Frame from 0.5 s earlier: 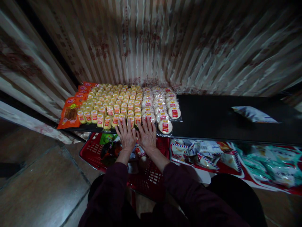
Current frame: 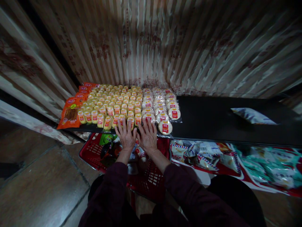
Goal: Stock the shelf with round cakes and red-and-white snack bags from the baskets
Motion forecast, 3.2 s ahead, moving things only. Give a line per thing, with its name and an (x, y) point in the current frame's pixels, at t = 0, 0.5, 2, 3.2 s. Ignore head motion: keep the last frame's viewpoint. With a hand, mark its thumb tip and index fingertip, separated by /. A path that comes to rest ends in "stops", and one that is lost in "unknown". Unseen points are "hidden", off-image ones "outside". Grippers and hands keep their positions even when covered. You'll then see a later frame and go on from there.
right hand: (138, 133)/(138, 122) (138, 135)/(139, 124) (140, 129)/(146, 117) (139, 132)/(145, 120)

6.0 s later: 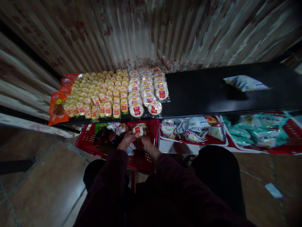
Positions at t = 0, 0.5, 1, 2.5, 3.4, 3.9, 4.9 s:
wrapped round white cake with red label: (138, 131) (137, 133) (136, 137) (142, 138) (146, 137) (144, 140) (162, 127)
left hand: (137, 134)/(136, 133) (135, 136)/(132, 131) (131, 136)/(129, 134) (138, 142)/(139, 140) (145, 146)/(139, 139) (141, 144)/(139, 141) (158, 131)/(155, 126)

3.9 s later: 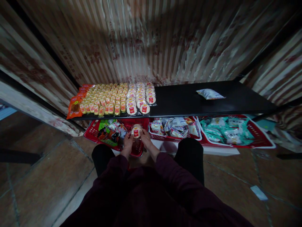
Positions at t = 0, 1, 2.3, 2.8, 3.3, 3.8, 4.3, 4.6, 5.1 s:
wrapped round white cake with red label: (136, 132) (149, 120) (156, 102) (154, 104) stops
left hand: (134, 134)/(132, 132) (145, 123)/(144, 120) (154, 111)/(156, 104) (151, 111)/(153, 105) (150, 111)/(152, 105) (149, 115)/(152, 108) (142, 111)/(141, 103) (142, 107)/(140, 99) (144, 97)/(141, 92)
right hand: (139, 130)/(138, 129) (154, 121)/(154, 118) (161, 103)/(161, 101) (158, 103)/(158, 102) (154, 103)/(158, 99) (154, 104)/(157, 100) (154, 102)/(158, 99) (155, 97)/(158, 95) (153, 93)/(155, 90)

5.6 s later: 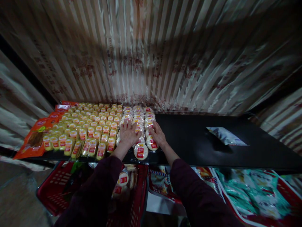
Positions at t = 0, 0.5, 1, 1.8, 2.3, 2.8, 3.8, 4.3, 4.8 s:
left hand: (140, 132)/(136, 123) (139, 132)/(135, 123) (139, 131)/(134, 122) (141, 121)/(138, 115) (141, 121)/(138, 115) (141, 120)/(137, 114) (117, 187)/(120, 182) (118, 183)/(120, 176) (114, 181)/(117, 182)
right hand: (150, 127)/(153, 122) (149, 127)/(151, 121) (149, 126)/(152, 121) (152, 114)/(153, 111) unknown

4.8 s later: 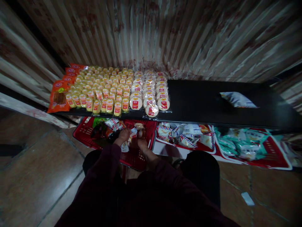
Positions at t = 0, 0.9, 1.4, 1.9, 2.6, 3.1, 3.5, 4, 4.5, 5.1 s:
wrapped round white cake with red label: (133, 134) (137, 134) (136, 135) (135, 137) (134, 133) (136, 117) (136, 112) (136, 110) stops
left hand: (129, 134)/(131, 135) (131, 133)/(131, 132) (131, 134)/(130, 131) (131, 134)/(130, 131) (130, 129)/(128, 128) (130, 118)/(129, 111) (132, 116)/(131, 105) (134, 115)/(135, 106) (135, 116)/(137, 110) (138, 117)/(138, 111)
right hand: (136, 138)/(136, 137) (139, 134)/(138, 136) (141, 135)/(142, 136) (139, 138)/(142, 139) (139, 138)/(142, 137) (141, 122)/(144, 122) (140, 118)/(142, 116) (139, 120)/(140, 113) unknown

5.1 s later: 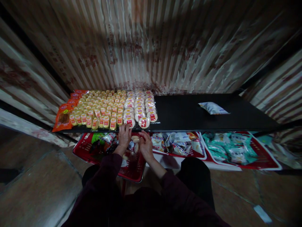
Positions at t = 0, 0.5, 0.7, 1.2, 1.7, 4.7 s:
left hand: (131, 129)/(131, 124) (131, 129)/(131, 125) (131, 129)/(131, 124) (132, 130)/(131, 125) (138, 147)/(141, 145) (126, 152)/(127, 153)
right hand: (141, 138)/(138, 134) (144, 139)/(140, 135) (143, 140)/(140, 137) (145, 143)/(141, 140) (145, 147)/(141, 143) (129, 152)/(129, 152)

